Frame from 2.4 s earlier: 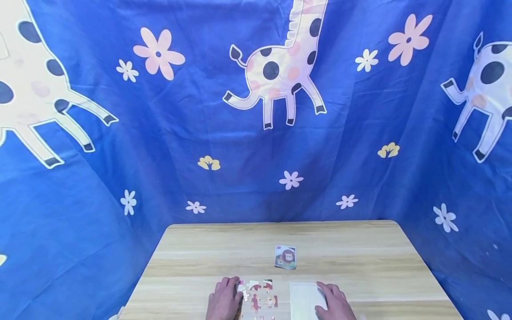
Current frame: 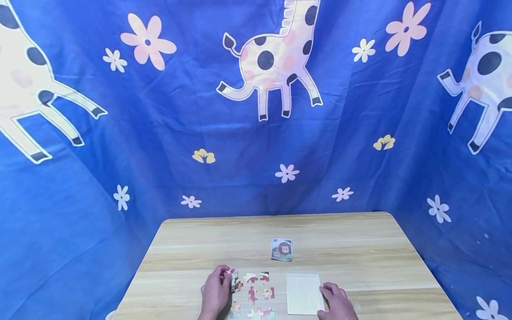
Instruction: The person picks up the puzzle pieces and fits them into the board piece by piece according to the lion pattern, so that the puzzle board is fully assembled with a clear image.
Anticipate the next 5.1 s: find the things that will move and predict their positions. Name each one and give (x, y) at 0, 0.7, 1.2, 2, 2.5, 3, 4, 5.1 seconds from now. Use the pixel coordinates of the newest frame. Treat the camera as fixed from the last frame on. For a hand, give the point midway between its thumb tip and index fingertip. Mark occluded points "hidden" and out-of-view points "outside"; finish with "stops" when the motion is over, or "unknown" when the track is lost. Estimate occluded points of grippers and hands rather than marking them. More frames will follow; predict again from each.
white puzzle piece with pink logo: (234, 276) (249, 272) (259, 274) (281, 281) (287, 281) (292, 282) stops
left hand: (216, 273) (231, 270) (242, 274) (264, 279) (271, 279) (275, 279) stops

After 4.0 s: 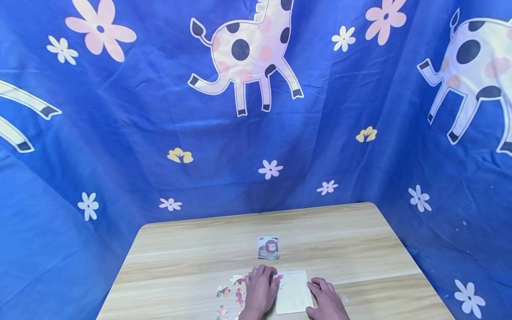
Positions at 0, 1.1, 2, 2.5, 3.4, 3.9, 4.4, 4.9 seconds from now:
left hand: (264, 278) (266, 280) (267, 281) (264, 280) (238, 277) (227, 278) (224, 281) (224, 282)

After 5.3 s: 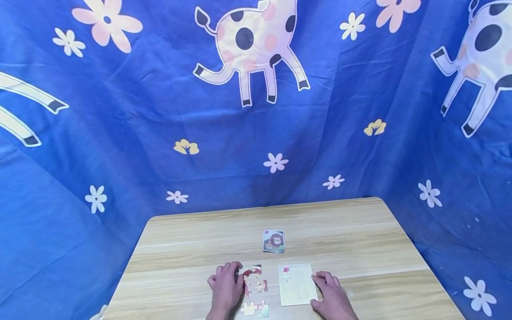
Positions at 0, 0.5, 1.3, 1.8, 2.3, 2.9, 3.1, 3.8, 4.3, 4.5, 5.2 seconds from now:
white puzzle piece with brown mane patch: (244, 270) (247, 270) (267, 269) (278, 270) (284, 270) (290, 271) (293, 271) stops
left hand: (229, 272) (231, 271) (251, 269) (261, 270) (266, 272) (273, 272) (274, 272) (275, 268) (275, 270) stops

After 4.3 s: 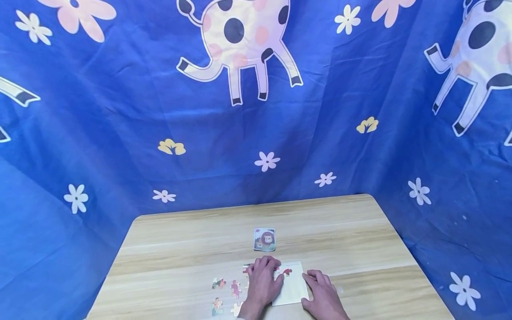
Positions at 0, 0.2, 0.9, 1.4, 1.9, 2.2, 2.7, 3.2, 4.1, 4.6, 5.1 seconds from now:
left hand: (267, 271) (268, 272) (270, 272) (266, 274) (267, 273) (272, 271) (273, 272) (271, 271) (260, 269) (245, 267) (235, 267)

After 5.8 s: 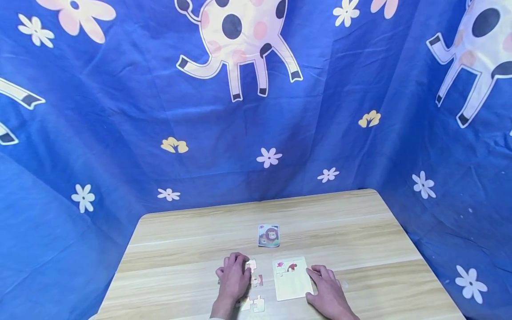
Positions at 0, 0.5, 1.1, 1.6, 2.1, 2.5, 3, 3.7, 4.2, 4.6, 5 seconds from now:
brown puzzle piece with dark green corner: (251, 264) (251, 264) (256, 264) (267, 265) (280, 265) (286, 265) (293, 265) (297, 267) stops
left hand: (236, 265) (236, 266) (241, 263) (252, 264) (264, 264) (270, 265) (278, 266) (281, 265) stops

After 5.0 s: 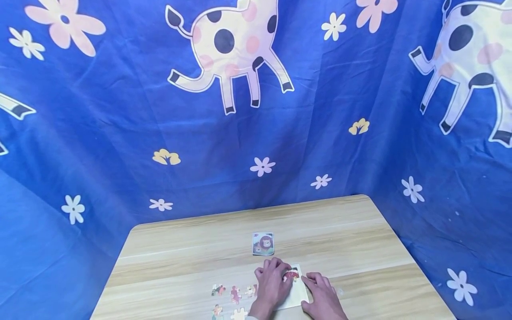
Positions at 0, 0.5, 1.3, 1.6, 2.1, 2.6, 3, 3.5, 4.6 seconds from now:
left hand: (278, 273) (278, 274) (255, 281) (247, 284) (232, 286) (218, 288) (207, 289) (203, 291) (198, 292)

